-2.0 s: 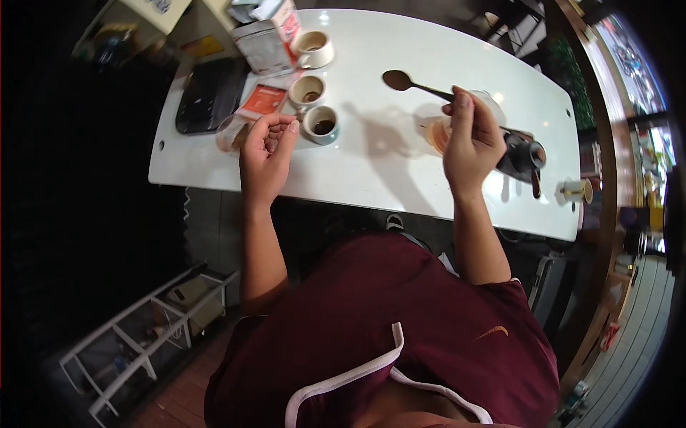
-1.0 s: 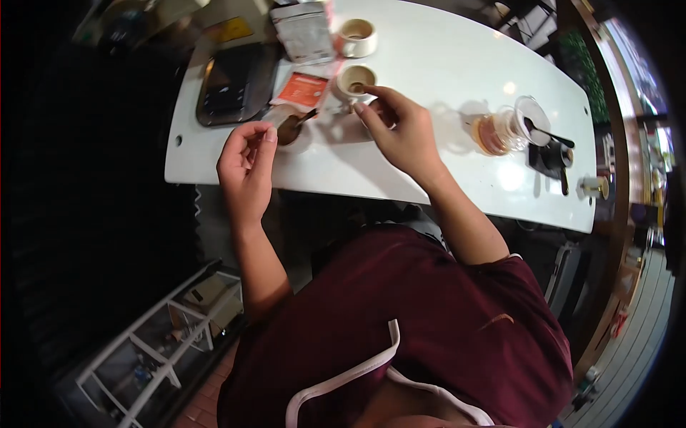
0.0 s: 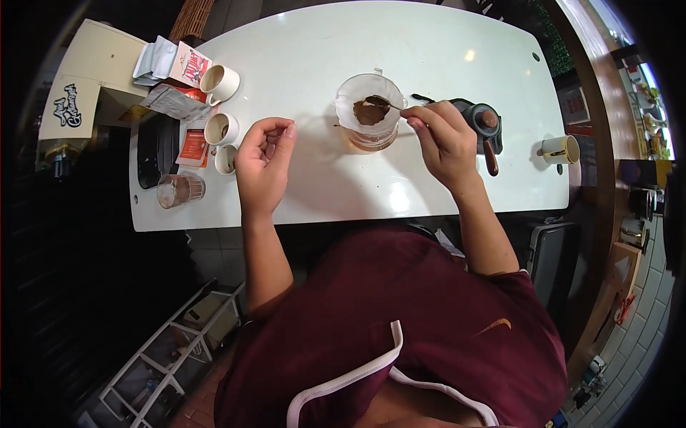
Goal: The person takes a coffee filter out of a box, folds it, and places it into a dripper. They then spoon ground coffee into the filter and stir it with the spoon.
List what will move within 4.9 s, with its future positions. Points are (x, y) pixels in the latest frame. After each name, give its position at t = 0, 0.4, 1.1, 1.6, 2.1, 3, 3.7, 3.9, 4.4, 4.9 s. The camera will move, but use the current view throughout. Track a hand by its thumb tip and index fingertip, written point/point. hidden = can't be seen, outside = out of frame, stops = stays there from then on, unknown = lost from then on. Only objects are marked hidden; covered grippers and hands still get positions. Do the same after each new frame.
left hand: (291, 128)/(289, 123) (329, 134)/(323, 108) (365, 139)/(353, 100) (366, 133)/(359, 100) (367, 134)/(362, 104) (368, 132)/(363, 104) (369, 133)/(363, 101) (367, 132)/(362, 100) (363, 128)/(363, 102) (366, 133)/(363, 103)
right hand: (406, 119)/(406, 111) (406, 108)/(404, 104) (401, 107)/(400, 104) (402, 108)/(402, 104) (406, 110)/(406, 107) (410, 106)/(409, 104) (408, 105)/(407, 105) (409, 105)/(409, 102) (397, 112)/(401, 111) (406, 106)/(407, 106)

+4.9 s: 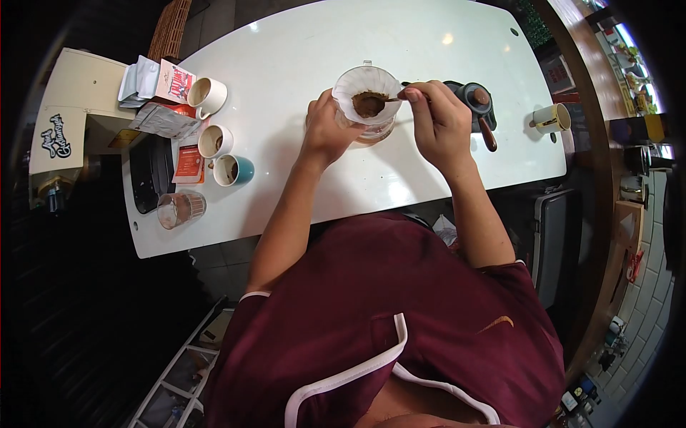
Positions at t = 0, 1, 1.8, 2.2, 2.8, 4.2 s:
long metal spoon: (390, 101) (391, 96) (402, 94) (406, 96) (402, 90) (404, 85)
left hand: (364, 125)/(356, 97) (367, 127)/(354, 99) (360, 120)/(367, 57) (360, 121)/(376, 63) (352, 109)/(349, 72) (332, 92)/(338, 81)
right hand: (405, 92)/(405, 91) (404, 90)/(403, 88) (419, 90)/(414, 87) (422, 91)/(417, 88) (417, 91)/(422, 71) (372, 142)/(396, 80)

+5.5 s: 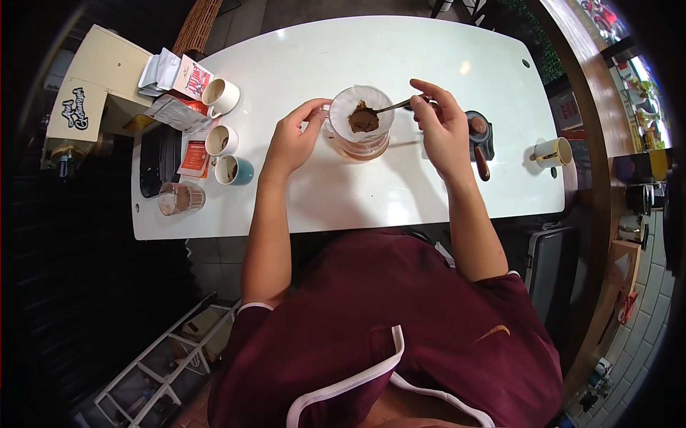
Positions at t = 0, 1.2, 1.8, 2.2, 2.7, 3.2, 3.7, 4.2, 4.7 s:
long metal spoon: (392, 107) (382, 89) stops
black gooseneck kettle: (476, 128) (486, 122) (466, 85) (451, 91) (458, 74) (464, 86) (444, 81) (445, 77) (470, 98)
left hand: (323, 114)/(329, 106) (325, 128)/(330, 128) (331, 137)/(333, 135) (328, 136)/(333, 135) (326, 135)/(335, 134) (323, 134)/(335, 134) (323, 133)/(336, 136) (323, 133)/(335, 134) (336, 81)/(345, 82)
right hand: (417, 102)/(414, 84) (494, 151)/(481, 162) (472, 124)/(471, 127) (465, 133)/(465, 133) (467, 112)/(469, 122) (477, 128)/(478, 130) (458, 120)/(460, 132) (458, 116)/(460, 125) (482, 132)/(471, 146)

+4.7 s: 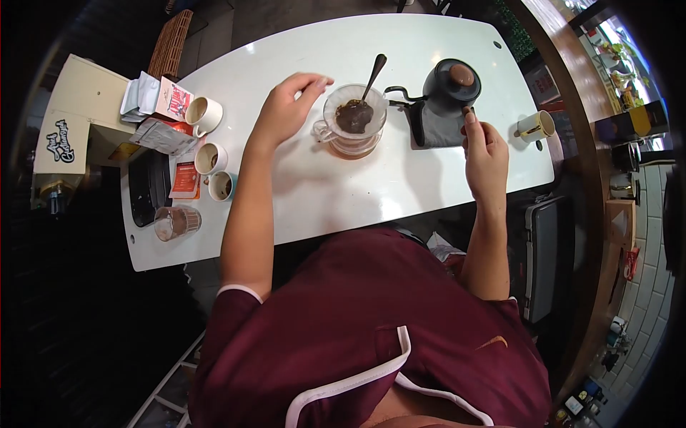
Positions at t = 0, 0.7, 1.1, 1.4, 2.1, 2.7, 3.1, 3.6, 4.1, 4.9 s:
long metal spoon: (371, 81) (340, 87) (319, 96) (321, 97) (334, 121) (332, 103) (331, 98) (346, 100) (341, 101) (335, 102)
black gooseneck kettle: (452, 85) (451, 80) (429, 67) (431, 69) (432, 70) (442, 68) (434, 62) (447, 68) (433, 62) (428, 73)
left hand: (322, 84)/(329, 84) (330, 75)/(327, 68) (299, 88)/(294, 84) (300, 88)/(295, 85) (312, 124)/(315, 116) (317, 108)/(319, 98) (315, 95)/(310, 83) (326, 93)/(320, 82) (319, 93)/(310, 84) (308, 91)/(296, 88)
right hand: (469, 115)/(460, 130) (463, 113)/(456, 122) (444, 104)/(444, 109) (445, 105)/(445, 107) (449, 107)/(448, 111) (457, 104)/(458, 114) (450, 97)/(454, 109) (463, 100)/(463, 119) (448, 94)/(452, 113) (450, 87)/(441, 102)

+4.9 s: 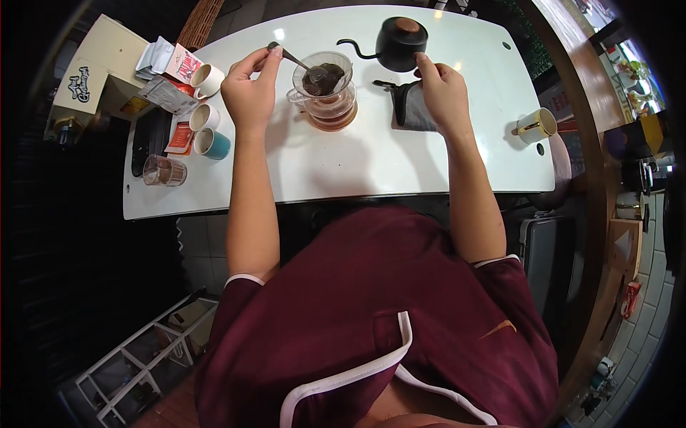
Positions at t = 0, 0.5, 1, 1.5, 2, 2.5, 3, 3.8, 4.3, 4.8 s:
long metal spoon: (297, 61) (293, 63) (289, 63) (293, 61) (327, 46) (324, 45) (320, 34) (330, 44) (335, 57) (328, 65)
clear dripper with paper filter and coffee grounds: (323, 77) (323, 77) (323, 77) (323, 77) (323, 77) (324, 71) (312, 49) (317, 56) (321, 67) (320, 68)
black gooseneck kettle: (401, 44) (422, 84) (427, 93) (429, 81) stops
left hand: (277, 52)/(270, 52) (275, 55)/(270, 52) (267, 63)/(269, 56) (267, 69)/(273, 52) (284, 90)/(288, 81) (295, 83)/(303, 94) (280, 60)/(288, 77) (288, 72)/(296, 87) (295, 85)/(304, 94) (295, 87)/(304, 95)
right hand: (421, 55)/(418, 75) (432, 96)/(429, 113) (438, 108)/(438, 124) (316, 60)/(319, 43) (321, 49)/(326, 48) (332, 31)/(336, 29) (332, 23)/(330, 16) (336, 42)/(334, 37) (343, 55)/(344, 51) (348, 58)/(345, 53)

